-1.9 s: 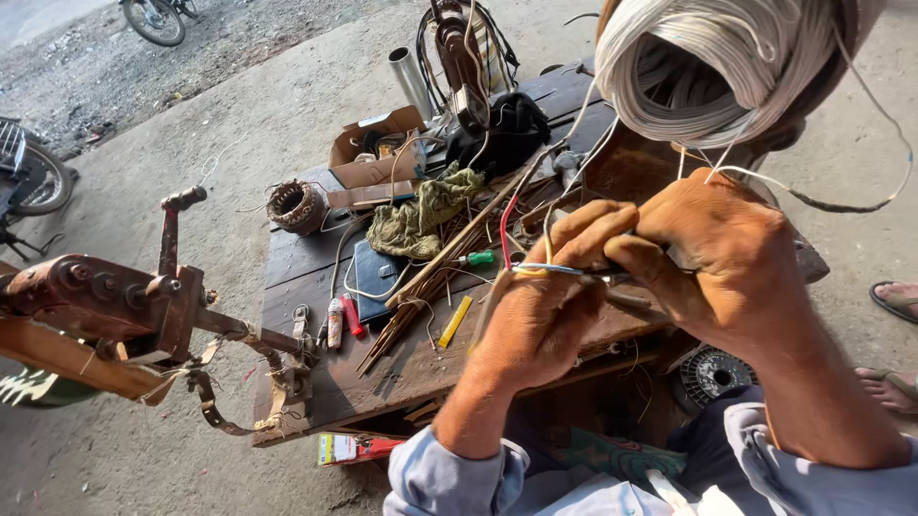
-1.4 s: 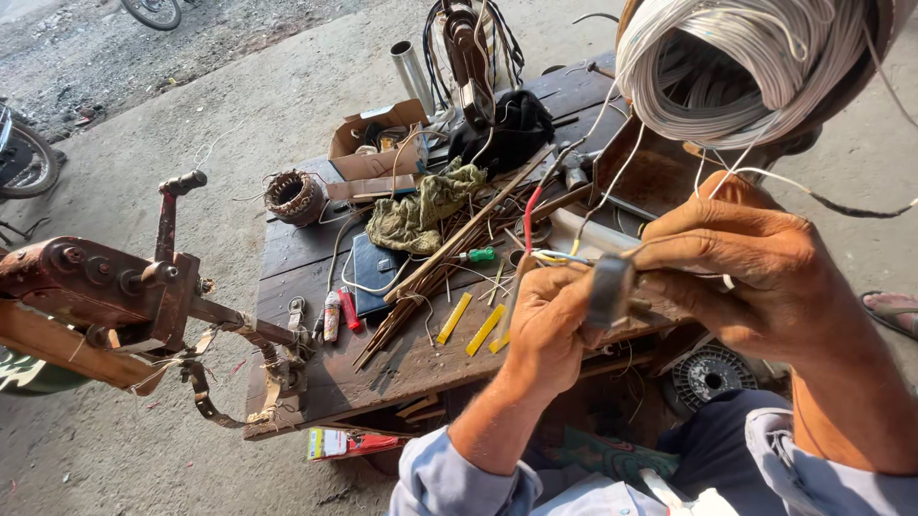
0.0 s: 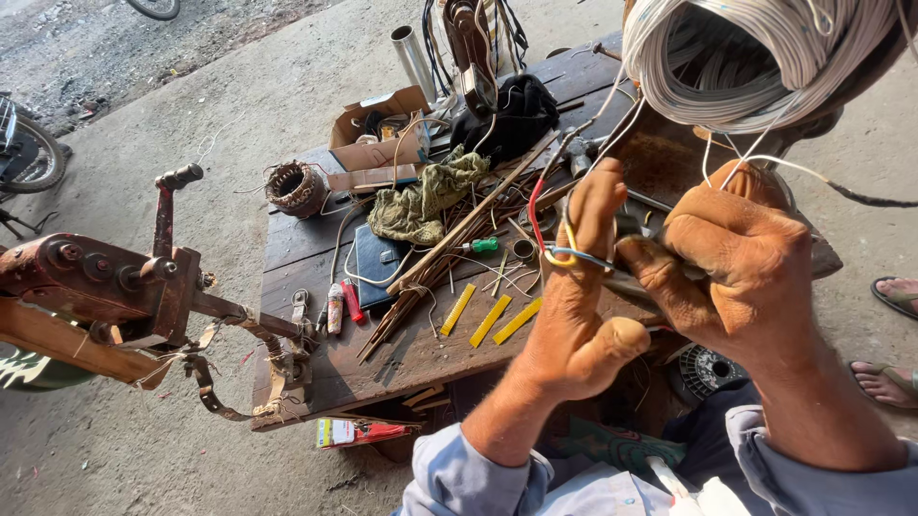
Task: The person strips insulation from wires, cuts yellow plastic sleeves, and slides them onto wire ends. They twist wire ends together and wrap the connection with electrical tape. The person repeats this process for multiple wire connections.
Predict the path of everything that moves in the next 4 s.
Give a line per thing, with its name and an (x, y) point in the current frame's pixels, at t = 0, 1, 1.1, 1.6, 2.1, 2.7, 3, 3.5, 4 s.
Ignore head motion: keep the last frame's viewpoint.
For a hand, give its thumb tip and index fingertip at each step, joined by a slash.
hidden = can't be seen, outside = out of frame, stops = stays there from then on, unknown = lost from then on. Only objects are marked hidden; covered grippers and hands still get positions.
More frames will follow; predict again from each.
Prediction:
black electrical tape roll: hidden hidden (609, 295) (604, 290) (594, 265) (628, 294) (700, 351) (650, 315) (612, 285)
grey cable with red, yellow and blue wires: (554, 254) (552, 261) (554, 253) (557, 248) (557, 242) (598, 273) (631, 258) (562, 253) (529, 243)
left hand: (629, 323)/(614, 190) (690, 335)/(621, 218) (644, 308)/(624, 268) (613, 319)/(595, 291) (591, 293)/(580, 248) (603, 262)/(627, 233) (617, 291)/(656, 263) (595, 284)/(609, 260) (553, 226)/(574, 189)
right hand: (624, 251)/(661, 252) (616, 250)/(667, 264) (611, 254)/(658, 262) (646, 273)/(694, 244) (609, 306)/(613, 257) (637, 277)/(625, 260) (641, 315)/(627, 296) (647, 304)/(645, 291) (620, 263)/(632, 242)

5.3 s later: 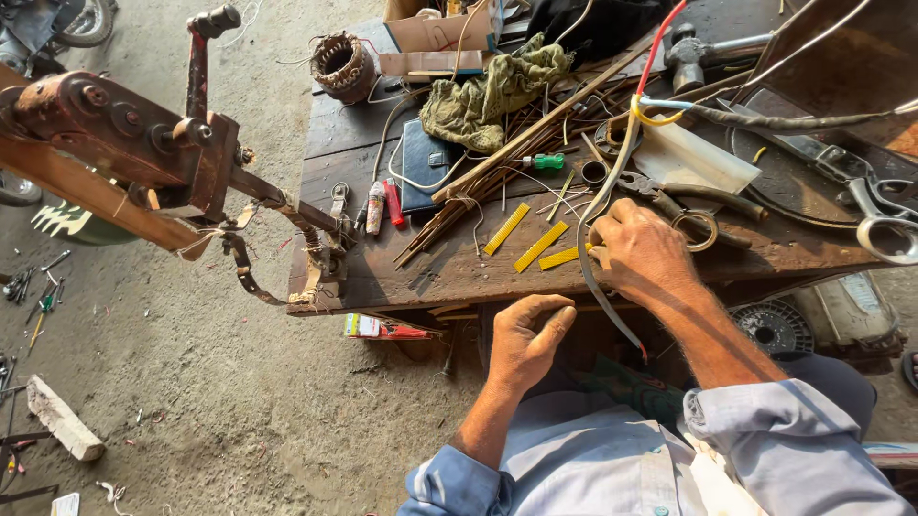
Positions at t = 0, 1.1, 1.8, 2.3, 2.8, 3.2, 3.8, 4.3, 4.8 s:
grey cable with red, yellow and blue wires: (628, 143) (608, 156) (601, 161) stops
yellow plastic sleeve: (564, 257) hidden (730, 325) (692, 333) (693, 333) hidden hidden hidden (694, 332)
left hand: (571, 314)/(569, 305) (649, 337)/(660, 313) (671, 358)/(656, 341) (660, 351)/(660, 347) (664, 353)/(664, 350) (665, 353)/(667, 348) (668, 354)/(668, 351) stops
right hand: (604, 245)/(600, 237) (704, 340)/(698, 322) (696, 353)/(708, 339) (687, 357)/(687, 337) (689, 362)/(688, 344) (692, 358)/(690, 340) stops

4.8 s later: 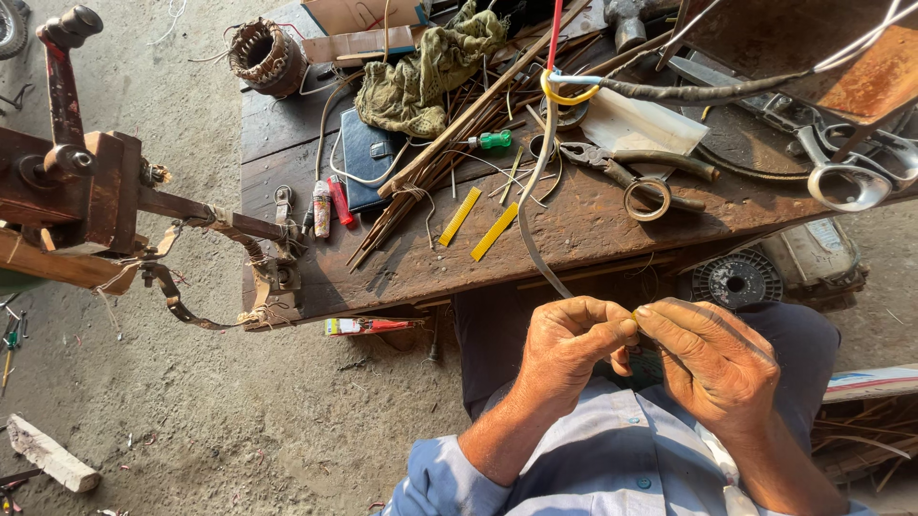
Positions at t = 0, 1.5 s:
left hand: (627, 325)/(630, 328) (642, 348)/(618, 327)
right hand: (655, 329)/(647, 309) (642, 343)/(639, 328)

